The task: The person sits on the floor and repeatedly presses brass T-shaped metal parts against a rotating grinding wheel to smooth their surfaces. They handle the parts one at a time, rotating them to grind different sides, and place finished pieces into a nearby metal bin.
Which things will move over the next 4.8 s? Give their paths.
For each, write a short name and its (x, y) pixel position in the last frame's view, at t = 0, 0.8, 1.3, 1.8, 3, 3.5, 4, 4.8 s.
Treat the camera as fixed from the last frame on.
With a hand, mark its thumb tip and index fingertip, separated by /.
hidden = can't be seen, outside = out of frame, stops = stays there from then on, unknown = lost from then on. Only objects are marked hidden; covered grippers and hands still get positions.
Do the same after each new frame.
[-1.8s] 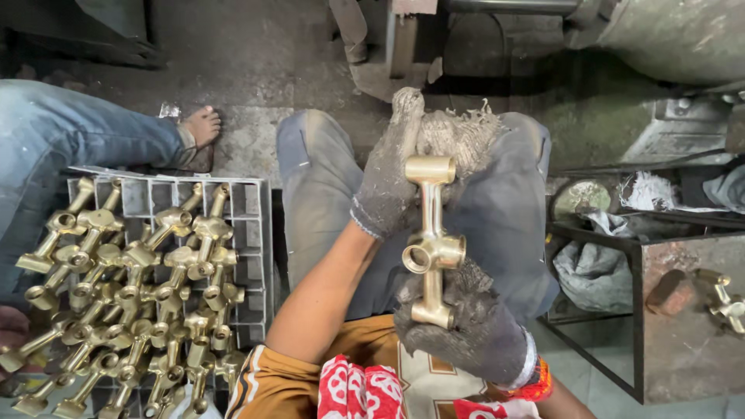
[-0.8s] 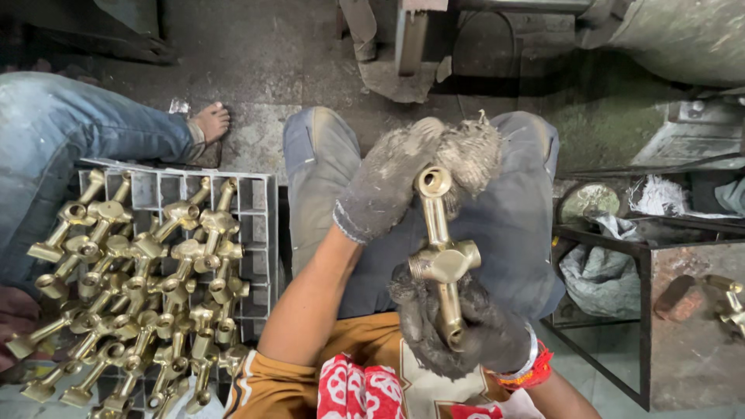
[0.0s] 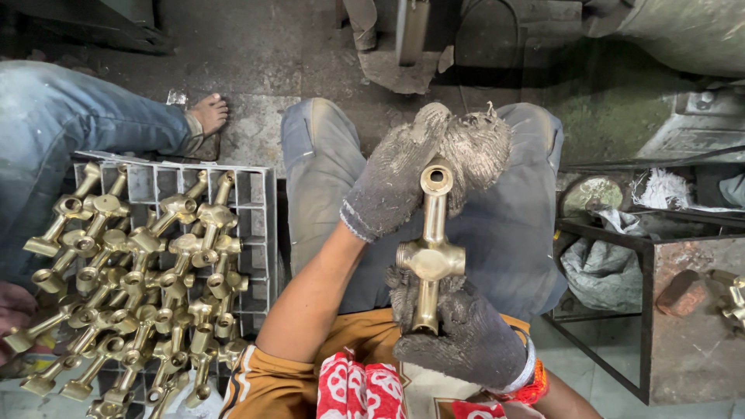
brass cross-shaped tap body: (432, 255) (430, 254) (427, 249) (431, 246) (446, 252) (444, 257) (433, 261) (244, 147)
left hand: (432, 171)/(442, 125) (425, 159)/(439, 125) (415, 161)/(432, 123) (404, 167)/(423, 122) (425, 191)/(432, 128) (421, 193)/(427, 130) (412, 180)/(424, 134) (184, 154)/(191, 126)
right hand: (403, 354)/(400, 277) (408, 350)/(401, 304) (406, 341)/(396, 295) (430, 338)/(392, 287) (453, 334)/(435, 288) (448, 330)/(426, 288) (437, 343)/(415, 296) (486, 199)/(478, 190)

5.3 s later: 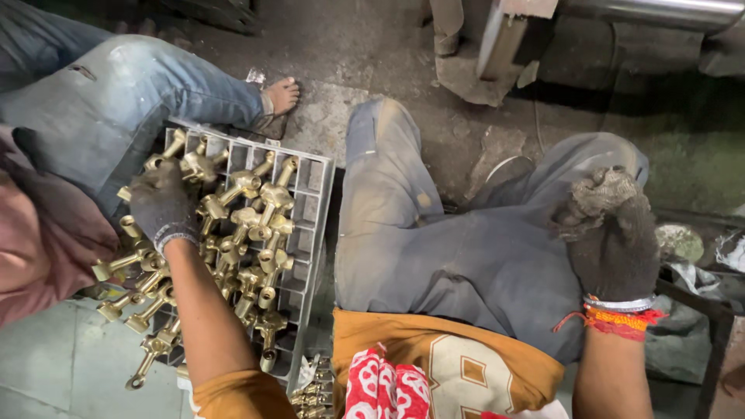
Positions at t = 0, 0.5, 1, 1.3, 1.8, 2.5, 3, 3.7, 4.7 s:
reddish-brown polishing compound bar: (736, 378) (736, 378) (736, 378) (736, 378) outside (462, 127) (466, 120) (723, 184) outside
left hand: (171, 162)/(162, 173) (180, 155)/(162, 164) (412, 146)/(421, 113) (429, 147)/(437, 119) (428, 138)/(441, 116) (431, 143)/(445, 131) (426, 137)/(447, 115) (428, 130)/(451, 115) (411, 134)/(430, 116)
right hand: (590, 204)/(591, 188) (582, 201)/(588, 190) (736, 234)/(725, 222) outside outside (463, 122)/(456, 124) (474, 105)/(465, 107) (712, 198)/(732, 174) outside

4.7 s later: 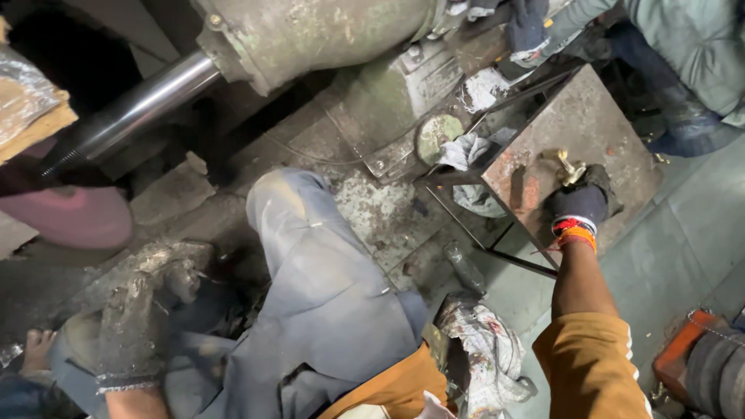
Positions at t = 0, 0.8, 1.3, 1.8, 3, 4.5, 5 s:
brass cross-shaped tap body: (573, 173) (491, 150) (208, 356) (225, 389) (248, 369) (76, 275) (95, 247)
left hand: (154, 304)/(153, 277) (164, 301)/(182, 270) (138, 361)/(139, 328) (166, 361)/(158, 329) (199, 349)/(201, 314) (51, 255)/(27, 244) (84, 236)/(87, 219)
right hand: (567, 182)/(578, 173) (473, 196)/(474, 188) (243, 397)/(224, 356) outside/(247, 400) outside/(291, 394) (119, 316)/(119, 294) (109, 311)/(118, 309)

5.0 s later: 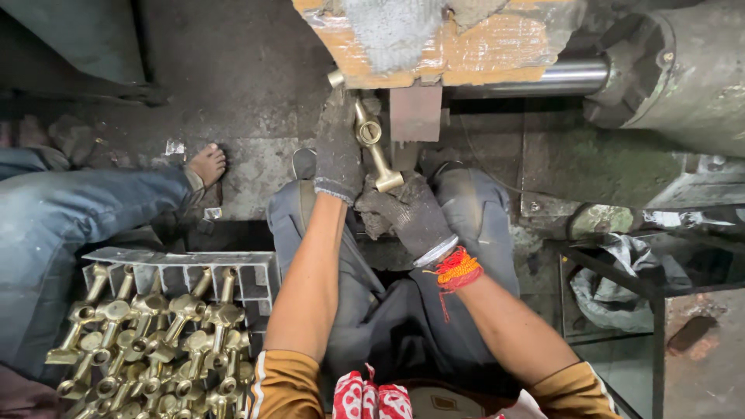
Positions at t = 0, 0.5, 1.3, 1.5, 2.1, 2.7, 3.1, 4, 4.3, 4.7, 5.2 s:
brass cross-shaped tap body: (368, 133) (370, 131) (349, 145) (339, 192) (381, 126) (371, 126) (367, 130) (367, 355) (390, 368) (411, 412) (519, 374)
left hand: (348, 107)/(352, 92) (356, 122)/(358, 99) (347, 120)/(346, 115) (327, 177)/(331, 158) (369, 95)/(371, 83) (360, 101)/(358, 92) (355, 108)/(357, 106) (332, 360)/(301, 326) (343, 377)/(319, 342) outside/(348, 388) (417, 318)/(436, 308)
right hand: (365, 203)/(368, 205) (372, 194)/(368, 194) (378, 197)/(374, 195) (384, 256)/(392, 222) (382, 196)/(374, 192) (385, 179)/(375, 175) (380, 194)/(367, 175) (432, 401)/(417, 343) outside/(443, 352) outside/(461, 375) (497, 371)/(500, 372)

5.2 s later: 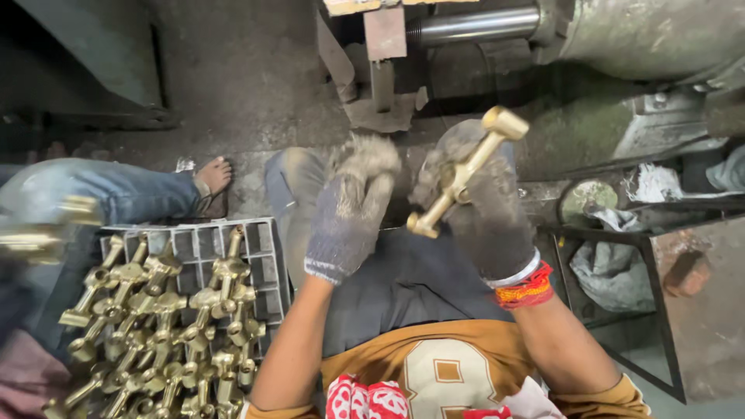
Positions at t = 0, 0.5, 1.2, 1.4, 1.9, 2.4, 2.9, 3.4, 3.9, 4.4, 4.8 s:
brass cross-shaped tap body: (462, 178) (463, 141) (391, 127) (393, 133) (392, 138) (403, 107) (498, 222) (525, 257) (489, 193) (403, 107) (391, 127)
left hand: (384, 188)/(396, 164) (417, 189)/(403, 171) (399, 130)/(394, 132) (398, 130)/(395, 137) (393, 125)/(392, 132) (402, 124)/(399, 133) (432, 248)/(438, 203) (454, 274)/(460, 228) (422, 237)/(420, 204) (400, 151)/(392, 148) (401, 132)/(400, 134)
right hand: (445, 183)/(447, 181) (453, 139)/(450, 118) (400, 116)/(401, 103) (401, 125)/(402, 114) (408, 139)/(412, 130) (406, 105)/(409, 101) (487, 219)/(515, 195) (515, 264)/(561, 227) (527, 188)/(492, 173) (411, 104)/(403, 98) (403, 109)/(398, 97)

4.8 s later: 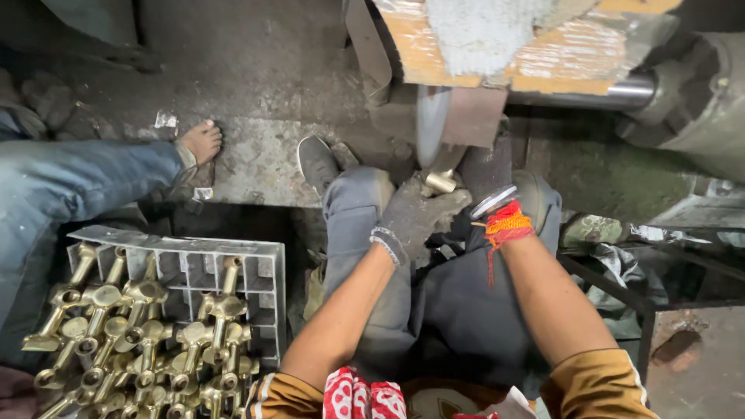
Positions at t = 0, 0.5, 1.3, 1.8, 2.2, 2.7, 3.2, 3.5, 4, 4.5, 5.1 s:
brass cross-shaped tap body: (446, 171) (441, 177) (469, 159) (562, 364) (575, 404) (519, 360) (473, 216) (464, 189) (473, 183) stops
left hand: (463, 196)/(458, 191) (462, 184)/(456, 193) (468, 201)/(462, 204) (481, 372)/(494, 333) (490, 391)/(505, 355) (444, 292)/(457, 275) (410, 155)/(438, 181) (405, 148)/(424, 167) (411, 149)/(430, 171) (406, 145)/(432, 168) (406, 145)/(431, 175)
right hand: (462, 143)/(459, 125) (453, 166)/(451, 153) (473, 163)/(476, 141) (556, 390)/(582, 346) outside/(618, 392) (494, 404)/(540, 373) (512, 247)/(520, 246) (495, 214)/(504, 209) (511, 182)/(510, 188) (505, 196)/(504, 188) (512, 180)/(512, 187)

